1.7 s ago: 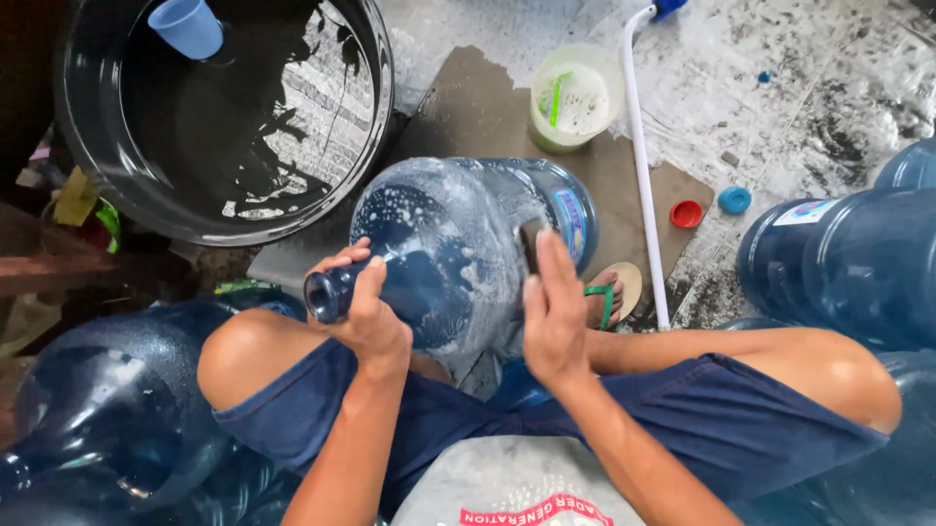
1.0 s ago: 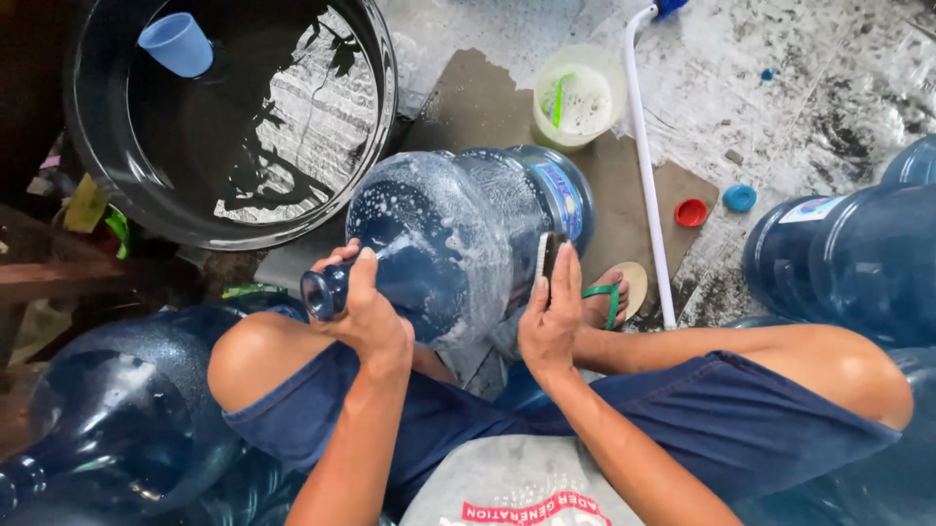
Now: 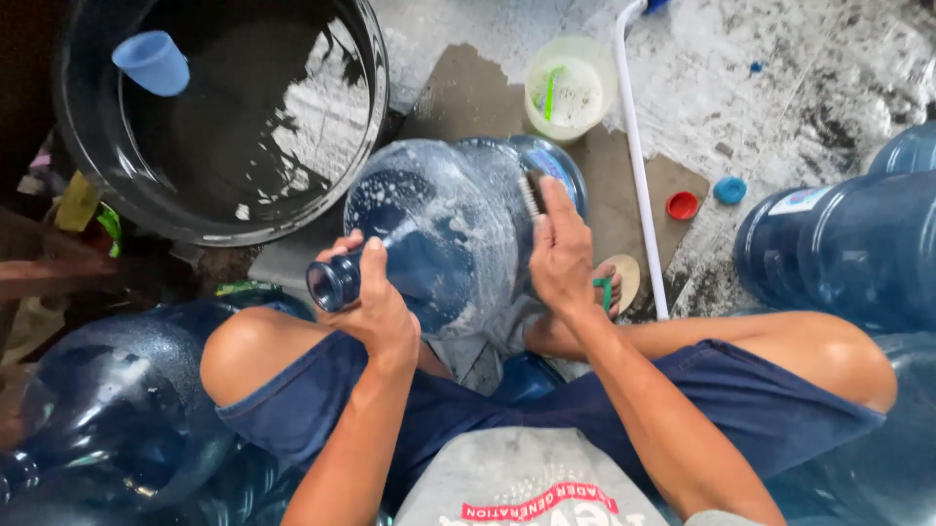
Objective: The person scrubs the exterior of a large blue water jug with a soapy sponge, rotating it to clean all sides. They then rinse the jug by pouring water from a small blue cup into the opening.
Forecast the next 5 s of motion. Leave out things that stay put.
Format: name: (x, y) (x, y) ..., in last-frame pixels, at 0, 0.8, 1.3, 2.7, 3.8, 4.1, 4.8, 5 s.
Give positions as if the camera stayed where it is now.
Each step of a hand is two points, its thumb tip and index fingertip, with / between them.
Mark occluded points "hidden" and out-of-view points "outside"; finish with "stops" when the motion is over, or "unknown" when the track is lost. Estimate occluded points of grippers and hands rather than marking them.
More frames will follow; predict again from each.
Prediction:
small dark scrub brush: (534, 197) (540, 281) (538, 266) (520, 206) (526, 296) (538, 222) (535, 285) (526, 188)
left hand: (380, 240)/(353, 257) (377, 231)/(348, 246) (384, 224)/(353, 235) (384, 254)/(354, 247) (362, 236)/(339, 235) (364, 233)/(344, 233) (391, 235)/(354, 224) (383, 228)/(348, 215)
right hand: (543, 219)/(542, 182) (536, 292)/(555, 262) (540, 281)/(553, 249) (532, 232)/(532, 196) (524, 309)/(541, 270) (539, 248)/(552, 213) (531, 298)/(548, 259) (540, 211)/(544, 174)

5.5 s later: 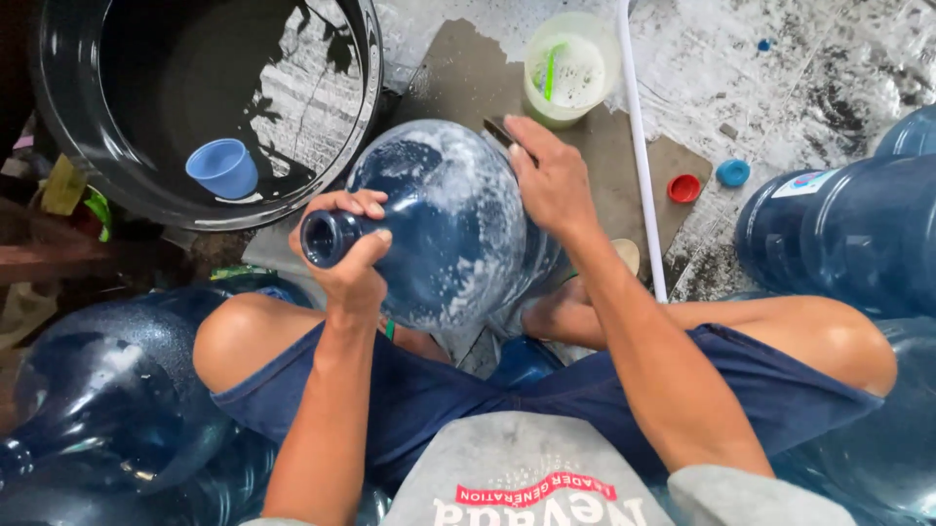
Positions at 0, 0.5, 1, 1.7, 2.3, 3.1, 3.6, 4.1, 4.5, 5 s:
large blue water jug: (446, 222) (432, 218) (457, 217) (438, 206) (436, 197) (428, 212) (415, 193) (420, 209) (421, 216) (425, 220)
small dark scrub brush: (500, 134) (522, 227) (550, 171) (494, 281) (520, 202) (572, 57) (566, 57) (535, 191) (516, 192) (482, 141)
left hand: (390, 229)/(354, 215) (326, 220)/(292, 219) (397, 217)/(367, 210) (344, 211)/(317, 215) (347, 204)/(324, 218) (333, 210)/(309, 206) (307, 194)/(269, 186) (318, 209)/(282, 205) (319, 215)/(282, 210) (343, 214)/(303, 207)
right hand: (515, 155)/(510, 125) (513, 255)/(529, 216) (546, 202)/(558, 167) (493, 300)/(508, 262) (517, 227)/(534, 190) (583, 68)/(585, 55) (563, 82)/(562, 55) (531, 196)/(537, 173) (508, 211)/(516, 173) (494, 151)/(486, 135)

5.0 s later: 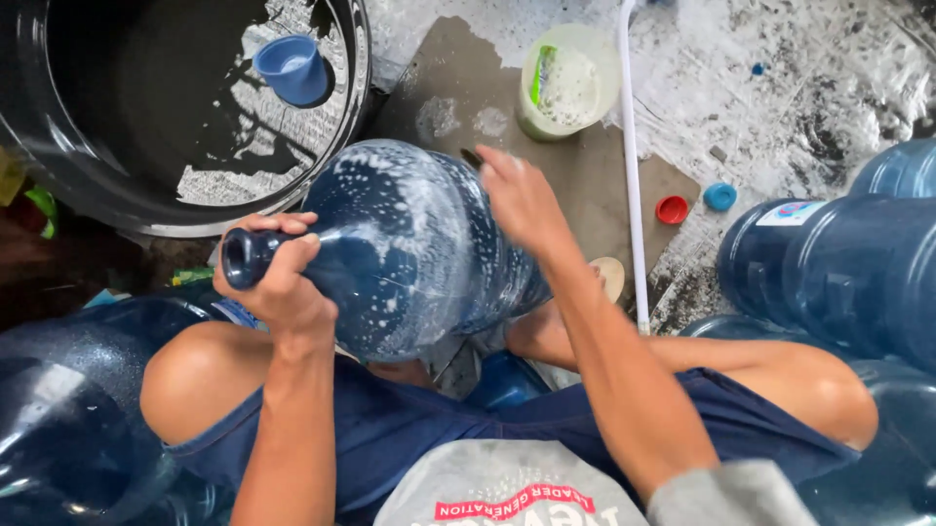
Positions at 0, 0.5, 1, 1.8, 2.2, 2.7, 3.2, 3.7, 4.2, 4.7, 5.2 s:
large blue water jug: (412, 248) (396, 240) (441, 224) (423, 237) (410, 239) (421, 263) (410, 248) (414, 256) (498, 213) (563, 177) (529, 171)
small dark scrub brush: (475, 159) (510, 177) (625, 161) (549, 76) (522, 183) (483, 166) (513, 242) (523, 169) (581, 137) (759, 38) (501, 137)
left hand: (323, 239)/(278, 231) (289, 242)/(250, 240) (343, 277)/(295, 261) (288, 281)/(257, 279) (302, 236)/(264, 242) (351, 253)/(308, 256) (315, 252)/(274, 257) (328, 259)/(285, 258) (277, 272)/(247, 240) (352, 229)/(356, 209) (352, 216)/(341, 198)
right hand: (487, 172)/(479, 152) (518, 200)/(519, 169) (628, 168)/(631, 152) (564, 94)/(558, 81) (530, 205)/(531, 183) (484, 165)/(478, 160) (513, 257)/(519, 222) (536, 181)/(529, 158) (652, 133)/(658, 93) (751, 97)/outside (532, 179)/(500, 119)

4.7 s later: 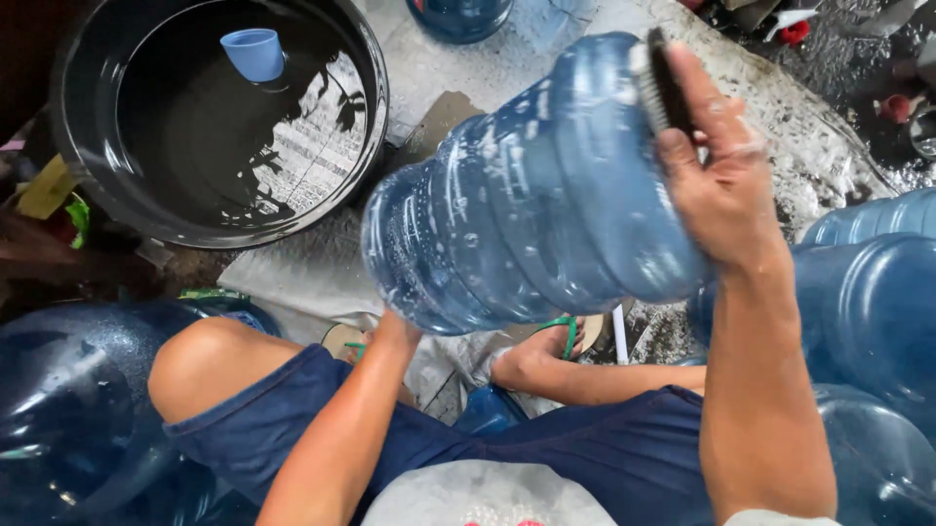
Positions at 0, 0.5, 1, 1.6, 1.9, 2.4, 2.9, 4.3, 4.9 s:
large blue water jug: (534, 197) (507, 195) (467, 220) (461, 221) (479, 230) (461, 218) (439, 221) (433, 166) (407, 173)
small dark scrub brush: (661, 88) (482, 155) (520, 176) (553, 160) (532, 136) (443, 244) (560, 190) (560, 155) (488, 251)
left hand: (354, 244)/(358, 230) (355, 234)/(346, 222) (408, 226)/(402, 176) (400, 250)/(389, 198) (427, 265)/(385, 195) (404, 263)/(359, 196) (362, 256)/(354, 205) (390, 212)/(393, 197) (346, 202)/(338, 189)
right hand: (662, 129)/(674, 54) (507, 191)/(482, 139) (542, 223)/(517, 180) (594, 204)/(531, 164) (563, 173)/(509, 132) (511, 252)/(447, 217) (599, 231)/(536, 193) (558, 200)/(559, 154) (501, 270)/(512, 237)

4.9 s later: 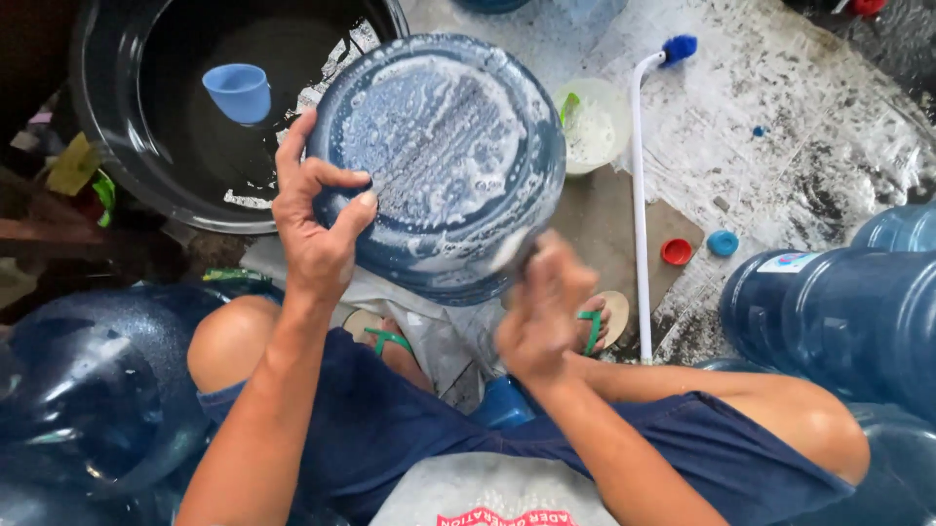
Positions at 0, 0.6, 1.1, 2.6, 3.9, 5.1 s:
large blue water jug: (436, 167) (448, 202) (452, 205) (445, 200) (438, 191) (429, 205)
small dark scrub brush: (519, 253) (474, 275) (591, 227) (567, 224) (511, 300) (578, 227)
left hand: (371, 197)/(363, 182) (363, 208)/(371, 195) (369, 196)/(379, 184) (419, 224)/(470, 178) (413, 199)/(456, 170) (437, 257)/(459, 211)
right hand: (532, 272)/(546, 240) (566, 289)/(509, 254) (569, 292)/(583, 240) (569, 262)/(574, 229) (519, 303)/(530, 286) (567, 255)/(583, 225)

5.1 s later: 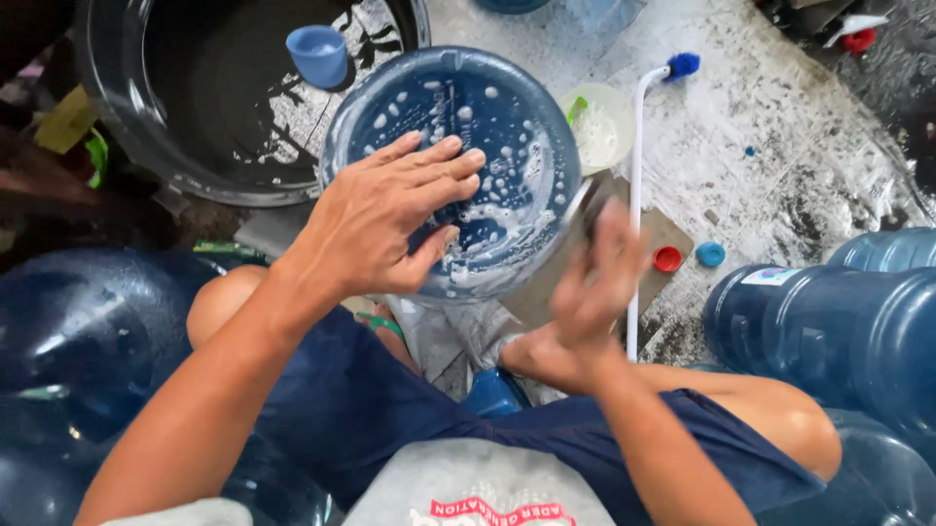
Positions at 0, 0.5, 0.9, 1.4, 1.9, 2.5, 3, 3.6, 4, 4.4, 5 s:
large blue water jug: (450, 175) (466, 199) (468, 217) (462, 206) (456, 213) (449, 180) (455, 154) (465, 142) (454, 179) (438, 185) (452, 173)
small dark scrub brush: (592, 209) (491, 254) (505, 323) (603, 179) (500, 244) (591, 212) (481, 295) (580, 228) (587, 180) (563, 240) (492, 292)
left hand: (454, 229)/(479, 184) (467, 255)/(493, 229) (475, 241)/(470, 247) (470, 239)/(497, 213) (453, 258)/(479, 248) (445, 212)/(470, 199) (459, 180)/(479, 165) (485, 164)/(498, 135) (452, 218)/(476, 181) (451, 228)/(482, 187) (470, 213)/(500, 178)
right hand: (579, 236)/(599, 206) (527, 295)/(511, 257) (501, 347)/(509, 303) (572, 242)/(595, 187) (545, 268)/(521, 232) (575, 244)/(605, 209) (508, 297)/(527, 277) (545, 257)/(584, 231) (585, 221)/(607, 176) (556, 267)/(594, 230) (520, 313)/(524, 287)

